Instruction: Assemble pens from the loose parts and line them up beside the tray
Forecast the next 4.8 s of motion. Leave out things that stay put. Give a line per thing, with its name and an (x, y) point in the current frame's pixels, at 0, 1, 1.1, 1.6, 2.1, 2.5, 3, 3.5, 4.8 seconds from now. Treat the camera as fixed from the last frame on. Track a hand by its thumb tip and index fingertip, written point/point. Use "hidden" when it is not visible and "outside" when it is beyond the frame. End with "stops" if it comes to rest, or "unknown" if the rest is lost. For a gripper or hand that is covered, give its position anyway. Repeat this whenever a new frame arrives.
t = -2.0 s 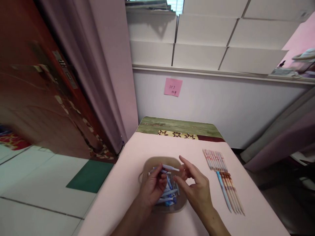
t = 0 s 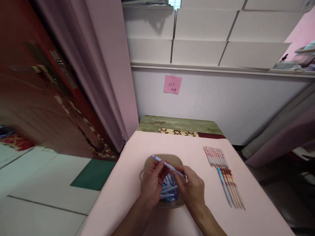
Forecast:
lavender-blue pen: (170, 167) (168, 166) (169, 166) (168, 167) (169, 168) (169, 167) (168, 169) (168, 169) (191, 166)
left hand: (164, 162)/(163, 162) (166, 161)/(165, 160) (165, 161)/(164, 160) (165, 162)/(165, 161) (168, 164)/(168, 165) (168, 165)/(169, 165) (167, 164)/(168, 166) (168, 163)/(169, 166) (162, 179)/(166, 179)
right hand: (177, 172)/(176, 170) (178, 171)/(175, 177) (176, 173)/(176, 171) (176, 174)/(175, 177) (176, 176)/(173, 172) (174, 175)/(170, 184) (171, 180)/(171, 180) (171, 178)/(168, 184) (192, 172)/(188, 169)

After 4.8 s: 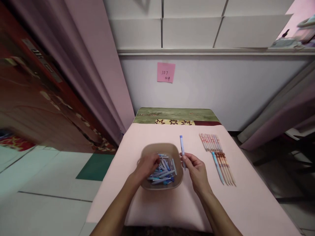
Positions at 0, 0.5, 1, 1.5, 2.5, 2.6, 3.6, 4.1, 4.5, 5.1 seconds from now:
lavender-blue pen: (183, 151) (179, 153) (179, 155) (165, 157) (164, 159) (164, 159) (171, 159) (171, 158) (164, 159) (157, 158)
right hand: (184, 157)/(180, 154) (182, 158)/(176, 158) (181, 159)/(175, 159) (170, 167)/(167, 164) (170, 168)/(167, 167) (170, 168)/(167, 168) (177, 170)/(175, 170) (176, 167)/(174, 166) (171, 169)/(169, 167) (164, 166)/(162, 164)

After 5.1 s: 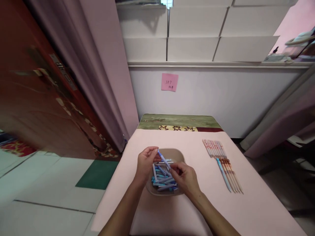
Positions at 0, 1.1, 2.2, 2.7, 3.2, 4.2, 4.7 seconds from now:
lavender-blue pen: (165, 161) (154, 171) (161, 175) (166, 177) (172, 181) (220, 168) (219, 167)
left hand: (158, 149)/(158, 148) (148, 160)/(141, 151) (155, 167)/(148, 159) (161, 170)/(156, 159) (162, 167)/(158, 165) (136, 181)/(128, 175) (135, 181)/(127, 175)
right hand: (172, 170)/(169, 168) (175, 180)/(167, 177) (184, 174)/(183, 167) (172, 186)/(171, 183) (176, 188)/(175, 185) (225, 178)/(225, 179) (225, 177)/(224, 177)

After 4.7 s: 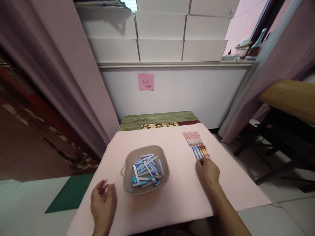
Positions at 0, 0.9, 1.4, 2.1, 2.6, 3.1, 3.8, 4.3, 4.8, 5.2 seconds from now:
lavender-blue pen: (195, 154) (197, 154) (199, 161) stops
light blue pen barrel with blue end: hidden hidden hidden hidden hidden hidden (145, 171) (134, 166) (126, 166) (128, 166)
right hand: (200, 162)/(200, 162) (201, 161)/(203, 163) (177, 160)/(176, 161) (148, 173)/(147, 173) (156, 168)/(156, 169) (166, 159)/(166, 160) (152, 168)/(152, 164) (156, 165)/(154, 170) (162, 160)/(161, 161) (154, 163)/(151, 164)

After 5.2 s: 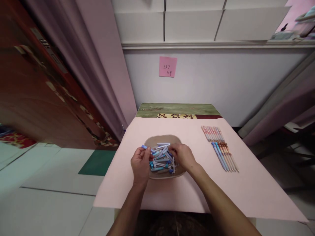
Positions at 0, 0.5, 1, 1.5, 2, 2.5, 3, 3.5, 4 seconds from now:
right hand: (172, 151)/(169, 151) (172, 152)/(169, 152) (168, 152)/(166, 154) (166, 153)/(165, 155) (168, 167)/(164, 170) (173, 154)/(170, 154) (175, 151)/(174, 153) (172, 161)/(171, 160) (170, 163)/(170, 162)

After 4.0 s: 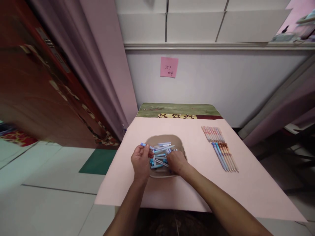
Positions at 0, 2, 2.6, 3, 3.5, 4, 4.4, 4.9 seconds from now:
light blue pen barrel with blue end: (147, 146) (149, 144) (150, 145) (149, 144) (141, 143) (147, 137) (154, 139) (157, 138)
left hand: (148, 146)/(149, 148) (151, 144)/(151, 146) (151, 144)/(151, 146) (152, 144)/(151, 147) (144, 142)/(143, 144) (149, 136)/(150, 139) (152, 137)/(153, 138) (161, 136)/(161, 140)

